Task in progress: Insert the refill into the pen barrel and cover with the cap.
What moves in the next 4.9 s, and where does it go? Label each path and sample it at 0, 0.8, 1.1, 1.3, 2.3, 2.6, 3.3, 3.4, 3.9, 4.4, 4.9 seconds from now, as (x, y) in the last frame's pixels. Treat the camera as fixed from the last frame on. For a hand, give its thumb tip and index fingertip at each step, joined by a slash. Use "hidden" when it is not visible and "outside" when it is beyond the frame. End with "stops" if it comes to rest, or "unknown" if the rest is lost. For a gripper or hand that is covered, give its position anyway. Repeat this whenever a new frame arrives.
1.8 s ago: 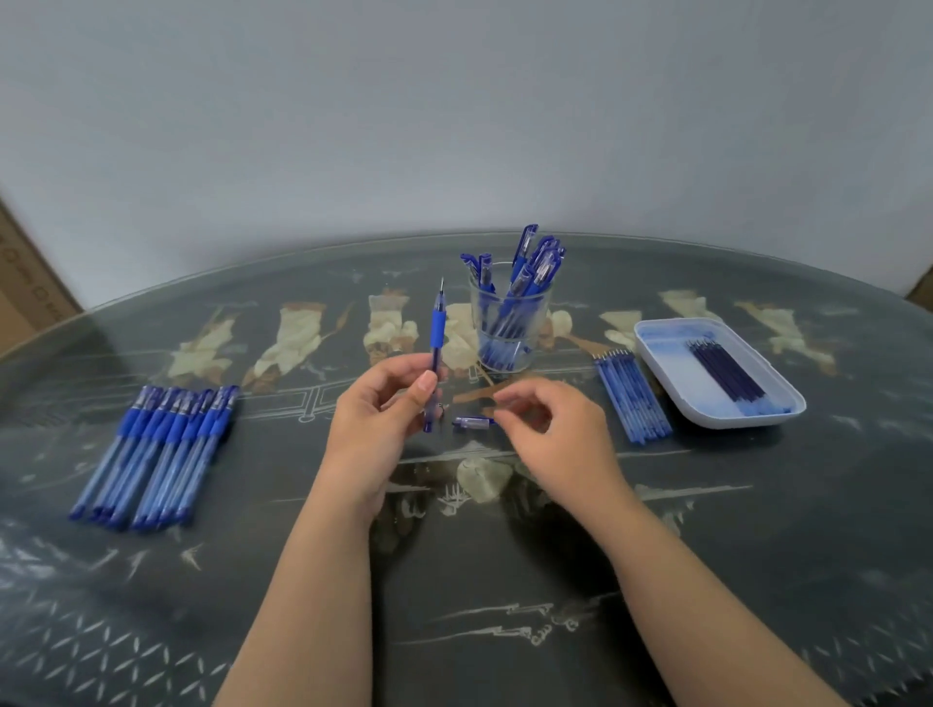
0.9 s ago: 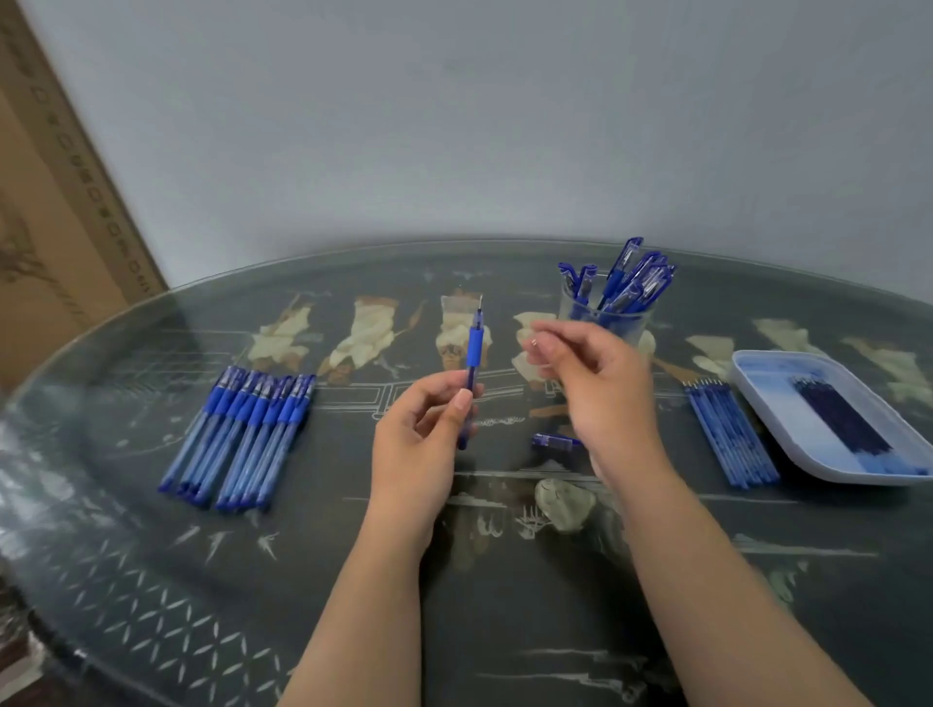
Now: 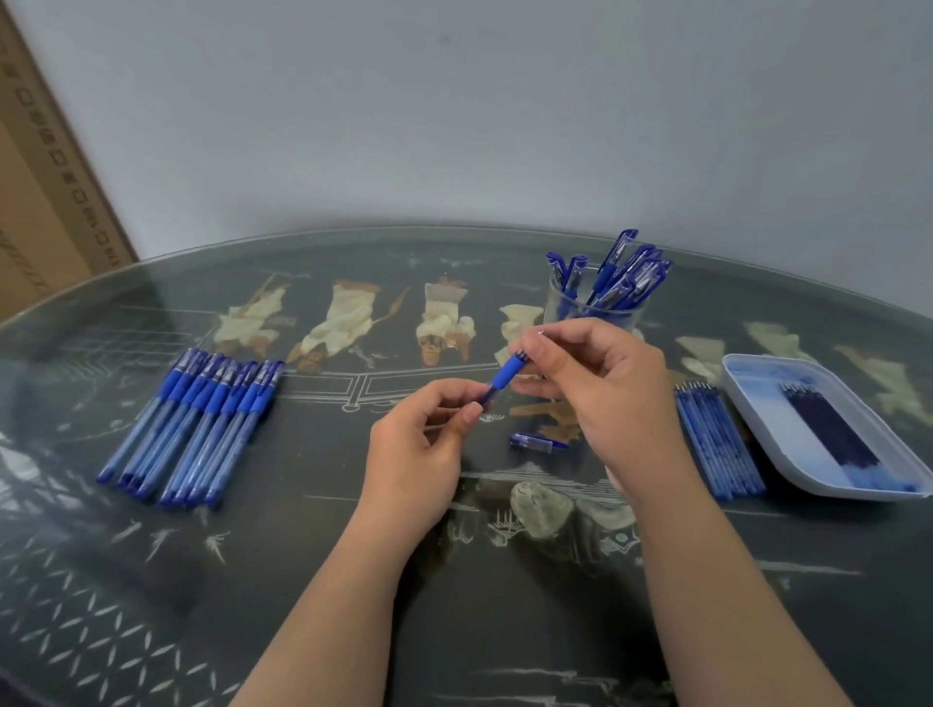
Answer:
blue pen with rubber grip: (493, 391) (492, 383) (490, 384) (493, 388) (492, 389) (476, 377) (501, 389) (500, 391) (502, 386) (501, 386) (521, 354)
clear and blue pen cap: (538, 443) (538, 443) (538, 443) (538, 443) (538, 443) (538, 443) (560, 318) (560, 320) (541, 333) (537, 338) (567, 304)
small silver pen tip cone: (531, 347) (526, 334) (525, 334) (531, 341) (533, 341) (502, 318) (541, 345) (540, 346) hidden hidden hidden
left hand: (471, 413)/(492, 398) (470, 412)/(490, 395) (468, 411)/(489, 396) (471, 412)/(491, 397) (470, 414)/(489, 399) (460, 405)/(477, 392) (481, 419)/(495, 402) (483, 419)/(496, 402) (478, 419)/(493, 400) (471, 420)/(489, 406) (466, 391)/(475, 376)
right hand: (526, 350)/(523, 341) (521, 346)/(515, 337) (528, 343)/(512, 324) (523, 344)/(531, 341) (524, 348)/(526, 363) (511, 412)/(519, 382) (572, 320)/(579, 295) (567, 323)/(573, 297) (541, 344)/(545, 321) (536, 348)/(545, 343) (568, 309)/(578, 282)

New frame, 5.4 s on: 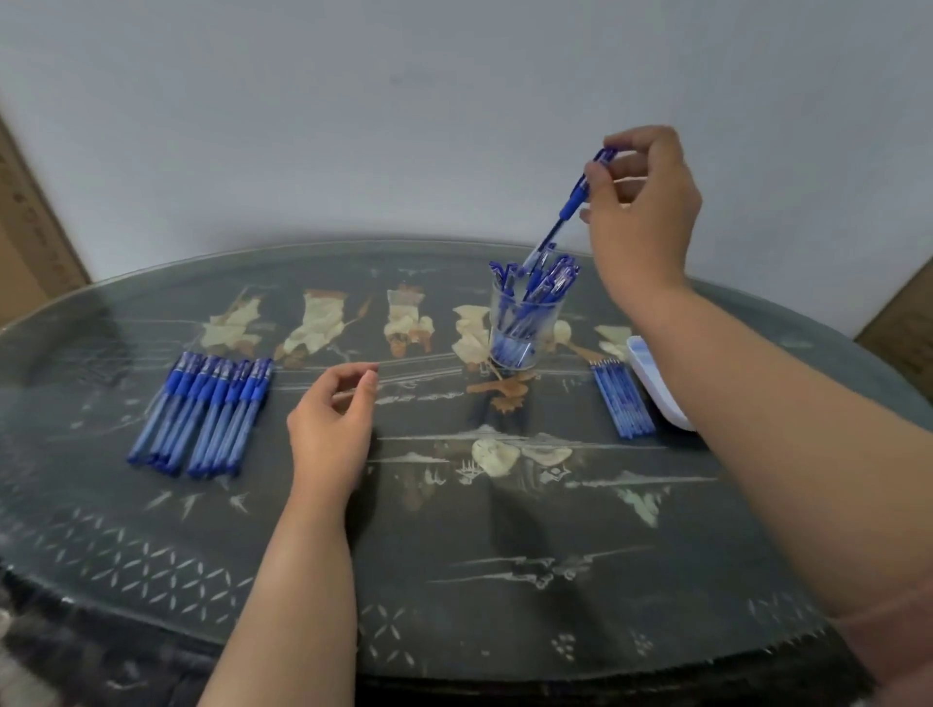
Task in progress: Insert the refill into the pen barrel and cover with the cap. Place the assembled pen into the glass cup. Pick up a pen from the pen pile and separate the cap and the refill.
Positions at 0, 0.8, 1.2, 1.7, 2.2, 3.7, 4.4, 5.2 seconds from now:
blue pen with rubber grip: (563, 219) (527, 297) hidden hidden hidden hidden hidden hidden
clear and blue pen cap: (598, 165) (540, 262) hidden hidden hidden hidden hidden hidden
blue pen with rubber grip: (251, 417) (251, 417) (251, 417) (251, 417) (249, 413) (519, 388) (509, 386) (540, 373)
clear and blue pen cap: (267, 370) (267, 370) (267, 370) (267, 370) (266, 373) (465, 380) (454, 380) (398, 359)
left hand: (371, 375)/(377, 369) (360, 371)/(369, 363) (224, 371)/(237, 365) (146, 381)/(160, 372) (160, 382)/(177, 373) (471, 371)/(479, 371) (467, 373)/(470, 379) (398, 355)/(415, 368)
right hand: (597, 171)/(608, 154) (529, 271)/(529, 254) (408, 386)/(394, 365) (246, 403)/(264, 392) (246, 413)/(258, 403) (526, 401)/(500, 381) (504, 392)/(496, 376) (539, 383)/(528, 365)

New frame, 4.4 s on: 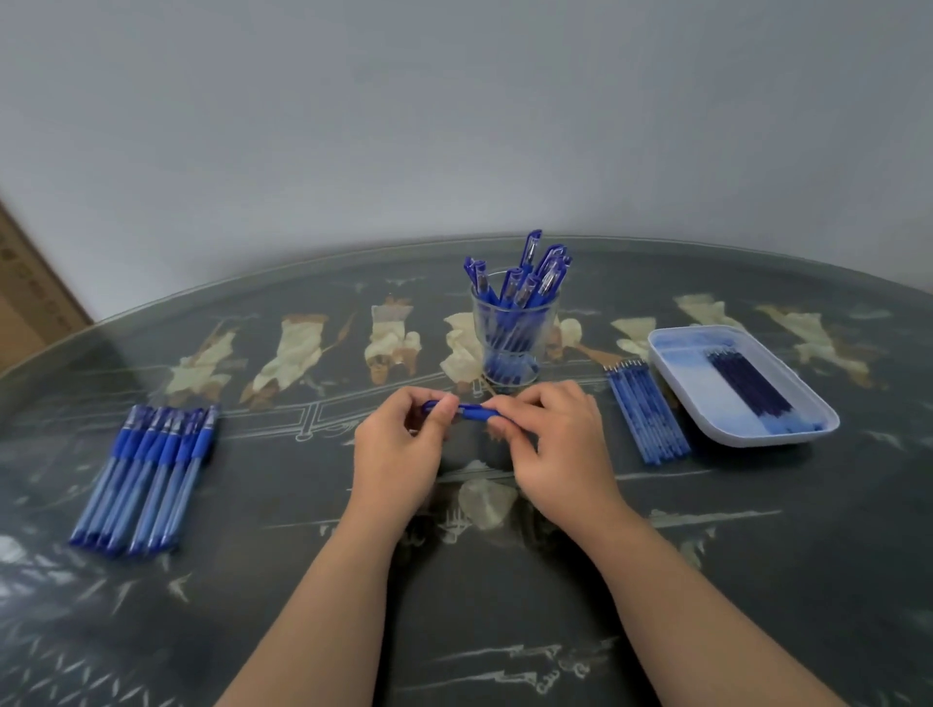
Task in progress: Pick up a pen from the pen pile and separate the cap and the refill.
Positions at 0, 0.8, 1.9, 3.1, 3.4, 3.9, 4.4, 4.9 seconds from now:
blue pen with rubber grip: (497, 415) (533, 396) (543, 466) (525, 482) stops
clear and blue pen cap: (439, 408) (369, 391) hidden hidden hidden hidden hidden hidden
small silver pen tip cone: hidden (475, 384) (479, 451) (464, 463) (463, 469) (469, 462) (461, 460) (461, 459)
left hand: (446, 403)/(451, 409) (363, 388)/(384, 402) (472, 465)/(479, 449) (457, 461)/(464, 470) (463, 465)/(466, 467) (469, 458)/(471, 455) (478, 468)/(471, 438) (472, 472)/(468, 435)
right hand: (494, 422)/(483, 401) (537, 405)/(520, 385) (533, 465)/(514, 438) (521, 478)/(500, 451) (514, 478)/(498, 452) (519, 476)/(502, 450) stops

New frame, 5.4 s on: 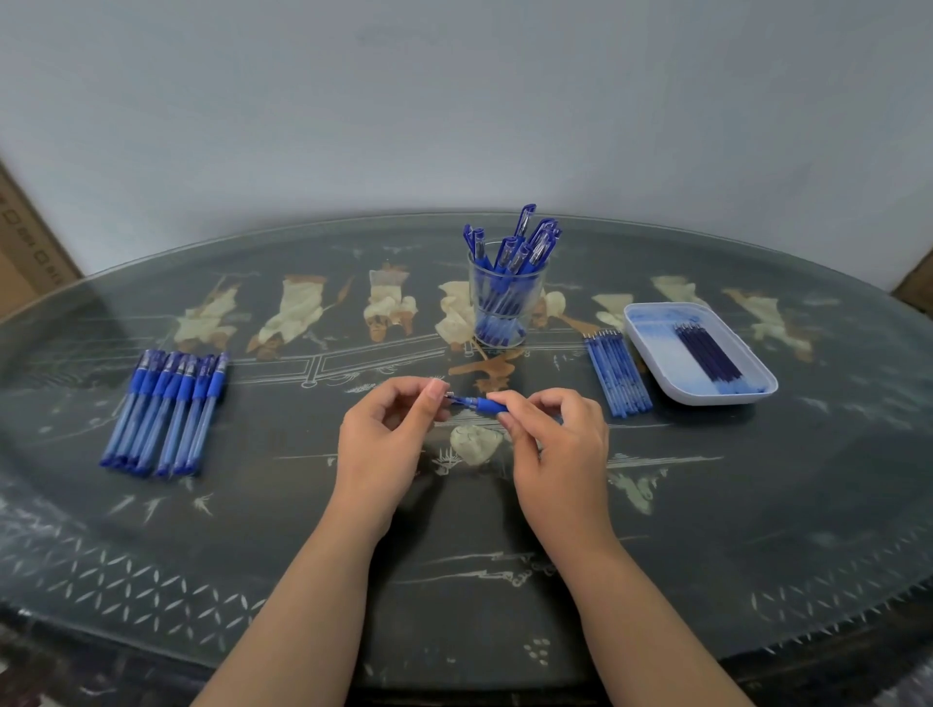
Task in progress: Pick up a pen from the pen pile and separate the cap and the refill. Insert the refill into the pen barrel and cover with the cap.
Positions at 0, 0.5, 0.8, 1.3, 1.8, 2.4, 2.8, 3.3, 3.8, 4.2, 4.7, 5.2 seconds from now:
blue pen with rubber grip: (516, 413) (518, 410) (518, 409) (529, 408) (522, 394) (508, 406) (411, 346) (393, 353) (398, 353) (399, 351) (405, 355) (408, 356)
thin light blue pen refill: (455, 398) (457, 396) (453, 390) (472, 372) (548, 331) (557, 371) (663, 261) (593, 368) (597, 378) (598, 378) hidden hidden
left hand: (437, 388)/(444, 394) (402, 393)/(413, 382) (418, 416)/(421, 395) (416, 415)/(413, 386) (512, 449)/(495, 403) (481, 436)/(500, 407) (417, 386)/(408, 356) (406, 381)/(391, 354) (410, 382)/(395, 354) (412, 383)/(397, 355) (416, 387)/(403, 356) (420, 390)/(406, 361)
right hand: (512, 417)/(496, 395) (512, 419)/(498, 392) (512, 418)/(498, 390) (518, 408)/(515, 380) (519, 386)/(533, 365) (568, 370)/(572, 342) (674, 248)/(677, 208) (584, 345)/(592, 308) (579, 356)/(587, 319) (580, 350)/(586, 318) (716, 353)/(703, 346) (697, 359)/(690, 353)

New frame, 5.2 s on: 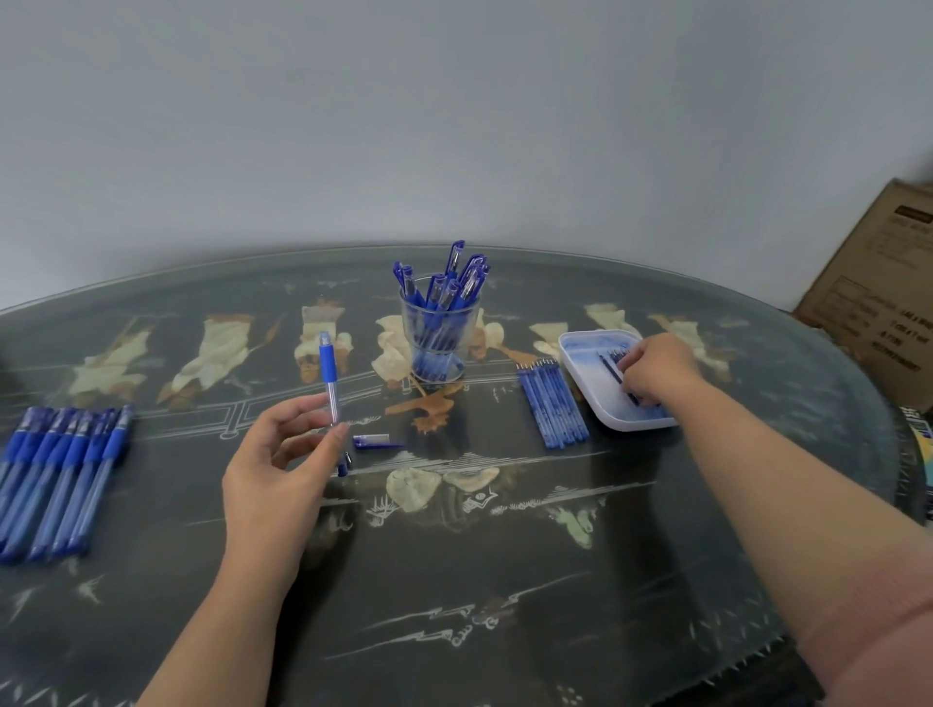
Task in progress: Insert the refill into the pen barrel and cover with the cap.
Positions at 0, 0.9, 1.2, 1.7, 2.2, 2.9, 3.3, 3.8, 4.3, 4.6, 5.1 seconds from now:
blue pen with rubber grip: (334, 401) (354, 404) (398, 428) (410, 439) (410, 435) (398, 428) (285, 394) (310, 393) (383, 421) stops
small silver pen tip cone: hidden hidden hidden hidden hidden hidden (342, 460) (348, 442) (425, 364) (425, 366) hidden
thin dark blue pen refill: (621, 376) (507, 334) (505, 321) (511, 333) (496, 322) (406, 413) (283, 386) (312, 385) (388, 416) stops
left hand: (349, 436)/(332, 407) (363, 443)/(352, 411) (386, 461)/(391, 429) (388, 470)/(406, 436) (390, 467)/(406, 436) (385, 465)/(397, 431) (295, 426)/(283, 393) (310, 433)/(310, 398) (354, 455)/(380, 422) stops
right hand: (629, 383)/(622, 378) (501, 352)/(501, 320) (490, 342)/(508, 311) (492, 354)/(511, 326) (473, 355)/(494, 323) (420, 390)/(421, 385) (395, 432)/(395, 424) (355, 446)/(357, 443) (442, 368)/(434, 356) (441, 364)/(432, 356) (404, 370)/(423, 385)

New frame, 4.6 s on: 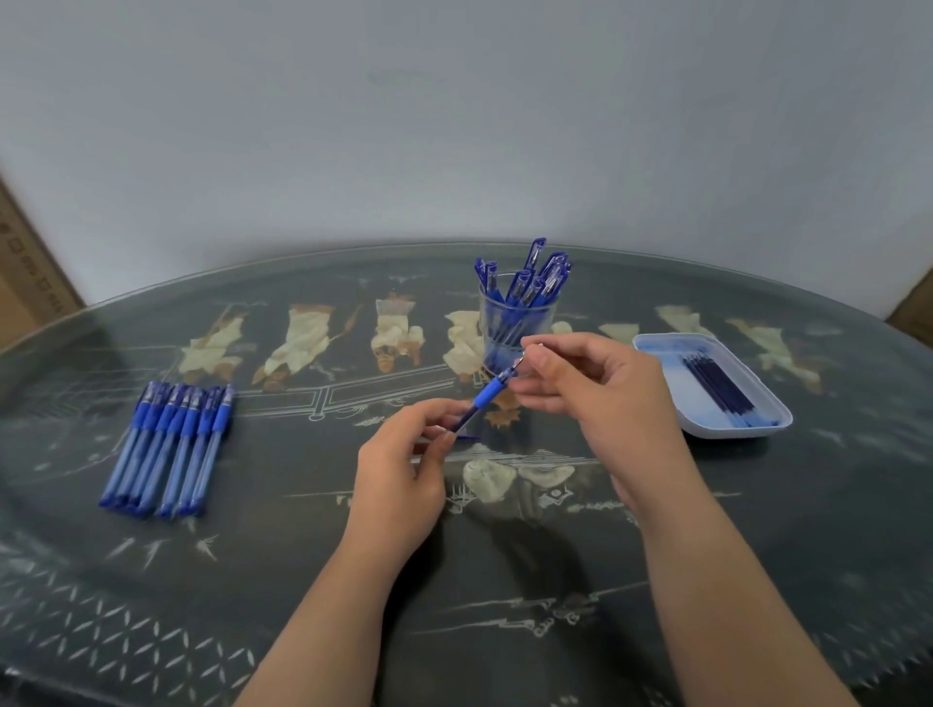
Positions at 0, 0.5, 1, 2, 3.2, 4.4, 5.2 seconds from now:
blue pen with rubber grip: (469, 413) (472, 417) (468, 414) (469, 412) (467, 412) (472, 411) (537, 278)
clear and blue pen cap: (464, 439) (464, 439) (464, 439) (464, 439) (547, 348) (501, 356) (582, 208)
thin dark blue pen refill: (475, 408) (476, 413) (473, 410) (473, 408) (472, 407) (475, 407) (540, 273)
left hand: (440, 445)/(470, 413) (444, 444)/(473, 415) (441, 443)/(470, 415) (441, 443)/(470, 414) (441, 444)/(468, 416) (449, 450)/(469, 419) (383, 399)/(380, 379)
right hand: (533, 359)/(524, 350) (498, 363)/(513, 379) (498, 362)/(513, 369) (500, 364)/(509, 359) (547, 355)/(552, 322) (498, 368)/(496, 338) (582, 217)/(584, 174)

